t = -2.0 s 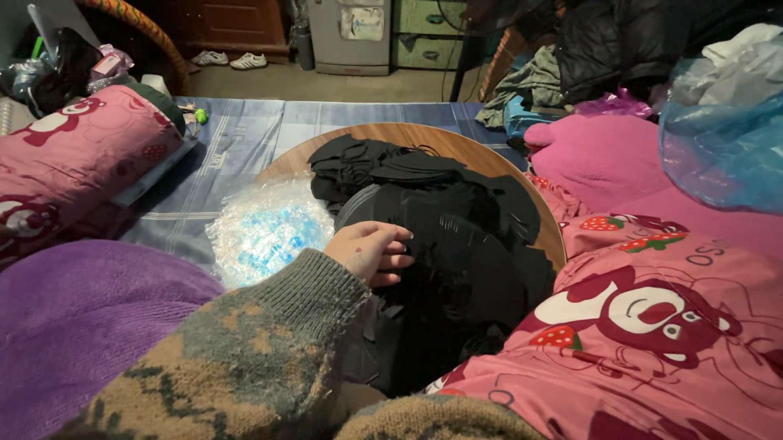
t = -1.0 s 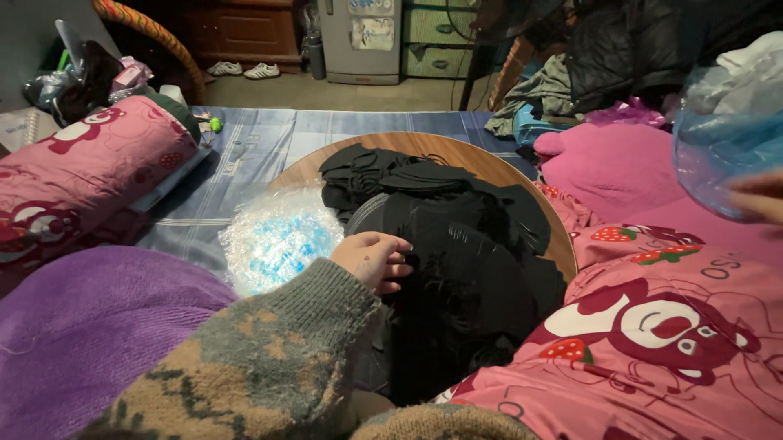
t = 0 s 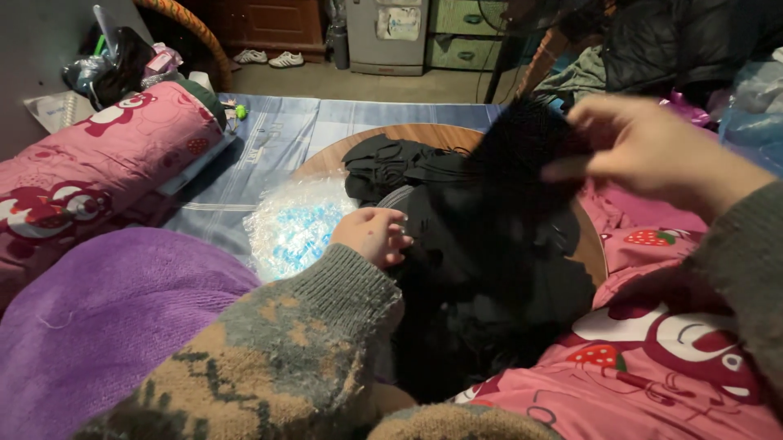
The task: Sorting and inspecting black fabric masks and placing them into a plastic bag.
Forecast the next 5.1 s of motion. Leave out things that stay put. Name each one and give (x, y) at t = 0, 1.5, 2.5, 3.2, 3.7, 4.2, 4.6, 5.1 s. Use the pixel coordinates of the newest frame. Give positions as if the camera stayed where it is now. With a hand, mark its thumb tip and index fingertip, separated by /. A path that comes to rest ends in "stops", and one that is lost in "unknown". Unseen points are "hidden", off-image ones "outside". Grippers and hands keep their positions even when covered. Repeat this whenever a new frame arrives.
stack of black fabric mask pieces: (514, 165) (484, 235) stops
black fabric mask piece: hidden hidden (544, 212) (489, 241) (474, 242) (410, 201) (404, 206) (403, 205)
left hand: (397, 216)/(403, 221) (409, 232)/(413, 234) (403, 218)/(410, 221) (477, 231)/(468, 239) (480, 225)/(480, 259) (401, 183)/(411, 192) (386, 177)/(395, 187) (386, 180)/(387, 189)
right hand: (551, 178)/(557, 154) (483, 215)/(509, 203) (544, 190)/(557, 152) (493, 180)/(483, 158) (466, 191)/(460, 173) (496, 205)/(498, 190) (485, 220)/(503, 207) (469, 224)/(502, 214)

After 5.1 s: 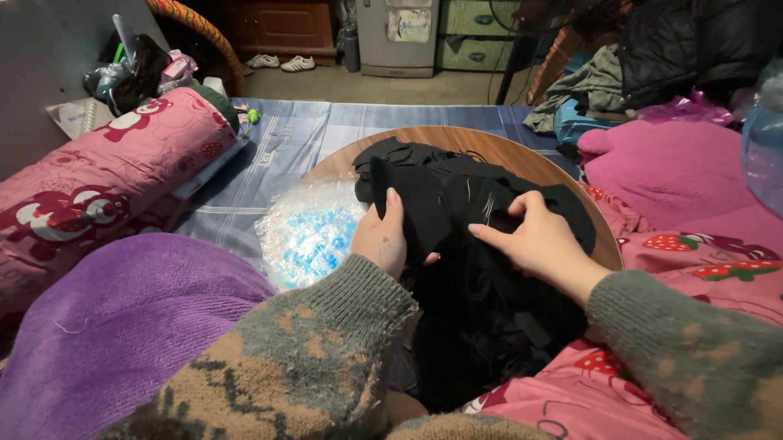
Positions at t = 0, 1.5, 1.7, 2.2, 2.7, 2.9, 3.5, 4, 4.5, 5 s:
black fabric mask piece: (411, 210) (458, 243) (458, 242) (473, 242) (475, 241) (473, 239) (409, 208) (420, 212) stops
black fabric mask piece: (502, 238) (488, 236) (488, 235) (486, 242) (485, 241) (483, 240) hidden hidden hidden hidden
black fabric mask piece: hidden hidden hidden hidden hidden hidden hidden hidden (502, 245) (529, 235)
left hand: (394, 185)/(396, 194) (424, 182)/(487, 214) (439, 187)/(487, 216) (471, 214)/(486, 222) (470, 217)/(483, 222) (467, 211)/(474, 218) (395, 188)/(395, 194) (398, 193)/(402, 201) (401, 197)/(408, 207) (402, 198)/(407, 206)
right hand: (479, 229)/(513, 218) (484, 195)/(488, 192) (483, 195)/(488, 194) (479, 198)/(489, 198) (478, 200)/(487, 196) (473, 203)/(484, 196) (495, 221)/(517, 203) (489, 237)/(513, 210) (482, 241)/(512, 221) (511, 206)/(534, 201)

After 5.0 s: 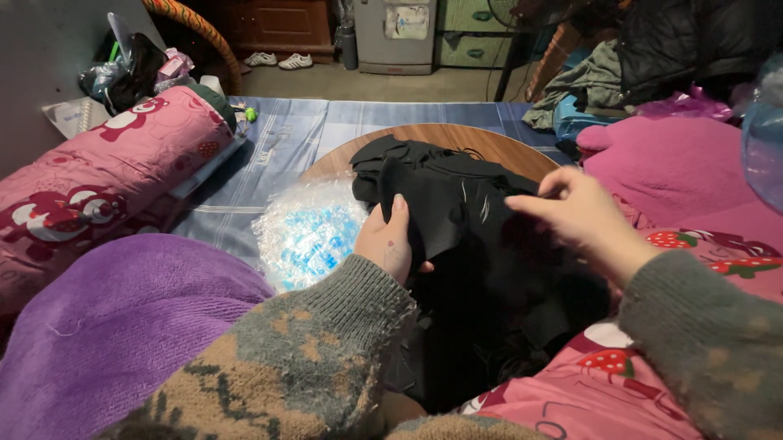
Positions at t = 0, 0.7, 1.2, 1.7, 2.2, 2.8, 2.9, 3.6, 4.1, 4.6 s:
black fabric mask piece: (422, 210) (436, 220) (463, 237) (472, 242) (471, 241) (424, 206) (423, 206) (425, 209) (427, 212) (429, 214)
black fabric mask piece: (529, 232) (534, 140) (488, 234) (482, 242) (478, 241) hidden hidden hidden hidden hidden
black fabric mask piece: hidden hidden hidden hidden hidden hidden hidden hidden (503, 238) (549, 208)
left hand: (399, 195)/(405, 204) (411, 198)/(420, 208) (418, 187)/(477, 216) (466, 214)/(479, 226) (471, 221)/(471, 237) (407, 182)/(406, 197) (408, 184)/(407, 197) (407, 187)/(404, 203) (410, 193)/(412, 208) (414, 196)/(419, 215)
right hand: (510, 203)/(533, 198) (568, 140)/(603, 108) (487, 198)/(483, 182) (482, 205)/(478, 190) (478, 202)/(468, 189) (485, 211)/(484, 201) (485, 206)/(487, 199) (488, 241)/(509, 213) (483, 239)/(506, 222) (538, 195)/(563, 152)

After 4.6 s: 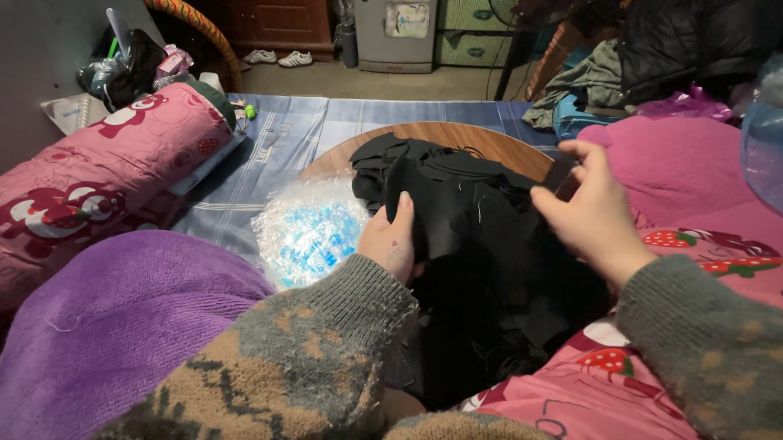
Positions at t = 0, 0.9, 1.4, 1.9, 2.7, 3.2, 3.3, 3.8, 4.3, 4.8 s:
black fabric mask piece: (428, 213) (465, 233) (470, 238) (471, 240) (466, 234) (431, 213) (433, 214) (441, 219) (442, 220) (445, 226)
black fabric mask piece: (548, 208) (485, 231) (477, 239) (476, 240) hidden hidden hidden hidden hidden hidden
black fabric mask piece: hidden hidden hidden hidden hidden hidden hidden hidden (503, 247) (557, 208)
left hand: (413, 195)/(418, 214) (419, 184)/(469, 222) (452, 192)/(459, 224) (476, 219)/(473, 238) (456, 202)/(452, 234) (408, 193)/(417, 215) (411, 195)/(418, 215) (426, 195)/(436, 226) (427, 195)/(439, 231) (423, 199)/(445, 231)
right hand: (538, 195)/(563, 151) (483, 203)/(479, 183) (479, 204)/(478, 184) (480, 200)/(469, 188) (476, 226)/(476, 183) (491, 223)/(500, 208) (488, 227)/(502, 207) (481, 242)/(499, 213) (497, 238)/(512, 225) (564, 174)/(563, 158)

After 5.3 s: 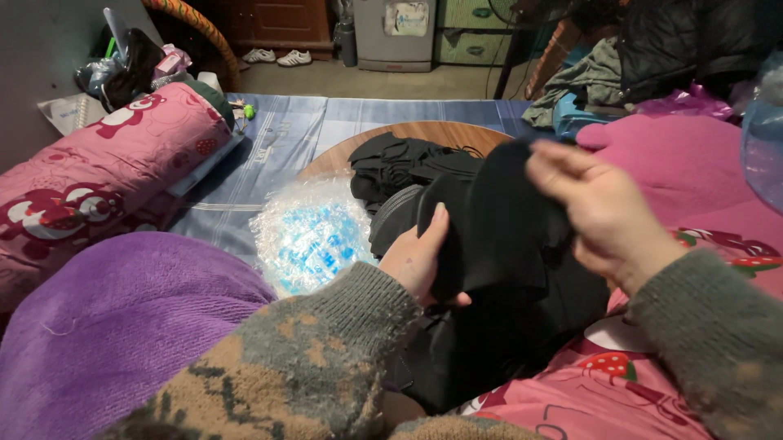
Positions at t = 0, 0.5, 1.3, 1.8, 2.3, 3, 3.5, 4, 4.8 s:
black fabric mask piece: (453, 237) (469, 243) (472, 253) (479, 264) (428, 216) (443, 224) (445, 224) (452, 228) (459, 242)
black fabric mask piece: (511, 214) (486, 241) (478, 253) hidden hidden hidden hidden hidden hidden
black fabric mask piece: hidden hidden hidden hidden hidden hidden (501, 248) (529, 239) (496, 222)
left hand: (446, 200)/(466, 225) (434, 195)/(481, 235) (483, 234)/(474, 251) (482, 241)/(476, 266) (412, 192)/(414, 217) (428, 203)/(432, 229) (429, 204)/(430, 229) (432, 206)/(432, 230) (450, 210)/(464, 226)
right hand: (531, 169)/(528, 147) (488, 209)/(485, 192) (467, 217)/(466, 200) (462, 227)/(454, 196) (483, 233)/(481, 209) (491, 242)/(511, 213) (490, 241)/(514, 229) (530, 225)/(529, 209) (515, 185)/(509, 158)

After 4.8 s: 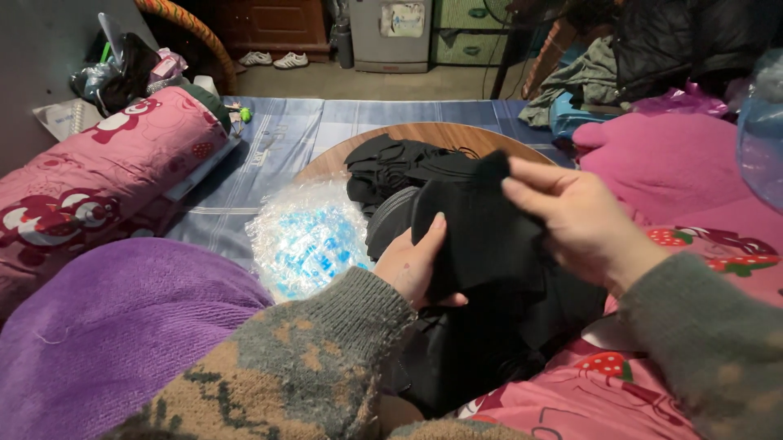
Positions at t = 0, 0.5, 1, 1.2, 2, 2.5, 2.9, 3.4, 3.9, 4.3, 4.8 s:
black fabric mask piece: (455, 242) (463, 245) (468, 244) (468, 244) (471, 250) (442, 223) (462, 236) (462, 241) (461, 244) (461, 243) (447, 244)
black fabric mask piece: (492, 222) (472, 243) (471, 244) (472, 244) hidden hidden hidden hidden hidden hidden hidden
black fabric mask piece: hidden hidden hidden hidden hidden hidden hidden hidden (513, 241) (547, 218) (498, 226)
left hand: (446, 210)/(460, 227) (436, 193)/(459, 226) (468, 223)/(465, 239) (469, 227)/(465, 241) (466, 224)/(460, 253) (418, 196)/(425, 225) (456, 209)/(450, 242) (450, 212)/(446, 242) (449, 214)/(444, 241) (444, 213)/(453, 243) (434, 201)/(465, 236)
right hand: (511, 185)/(504, 158) (476, 206)/(475, 186) (476, 194)/(484, 169) (471, 197)/(465, 177) (462, 218)/(459, 169) (497, 220)/(493, 208) (499, 230)/(506, 206) (503, 249)/(503, 212) (494, 241)/(513, 224) (544, 195)/(568, 163) (515, 190)/(505, 167)

